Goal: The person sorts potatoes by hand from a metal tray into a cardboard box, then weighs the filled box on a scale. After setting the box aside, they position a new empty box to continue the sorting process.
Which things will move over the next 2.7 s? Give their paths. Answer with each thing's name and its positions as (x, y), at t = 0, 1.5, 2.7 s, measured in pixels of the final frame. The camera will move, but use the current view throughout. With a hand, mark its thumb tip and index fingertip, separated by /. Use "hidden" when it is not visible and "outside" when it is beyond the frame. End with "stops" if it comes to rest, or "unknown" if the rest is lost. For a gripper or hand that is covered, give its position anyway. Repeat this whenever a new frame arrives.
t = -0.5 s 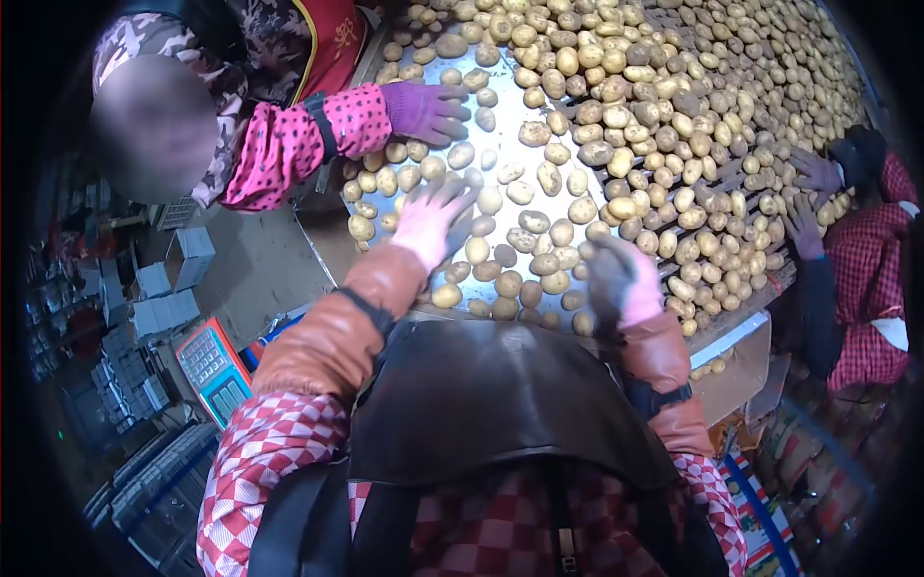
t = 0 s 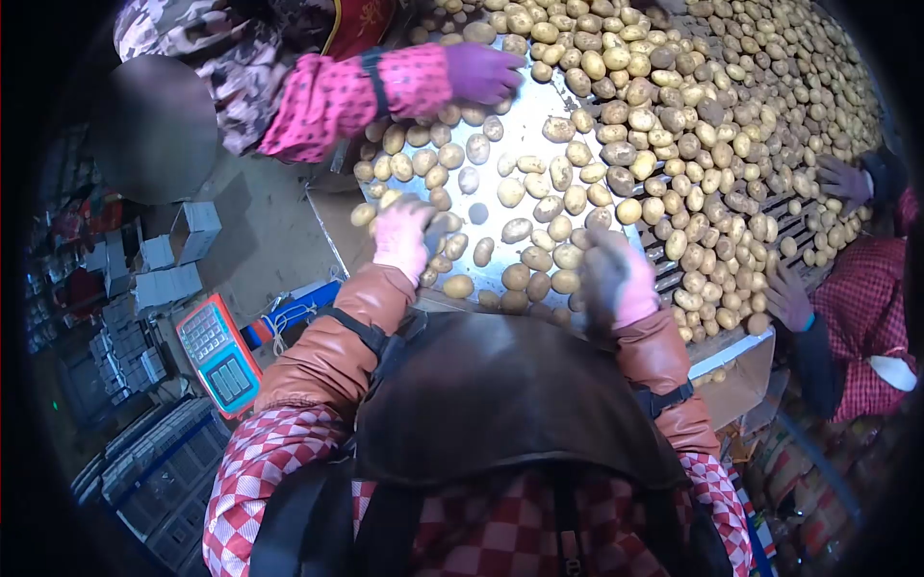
left hand: (449, 224)/(446, 210) (503, 267)/(504, 233) (528, 158)/(528, 134)
right hand: (598, 255)/(604, 234) (594, 278)/(611, 246) (625, 207)/(601, 185)

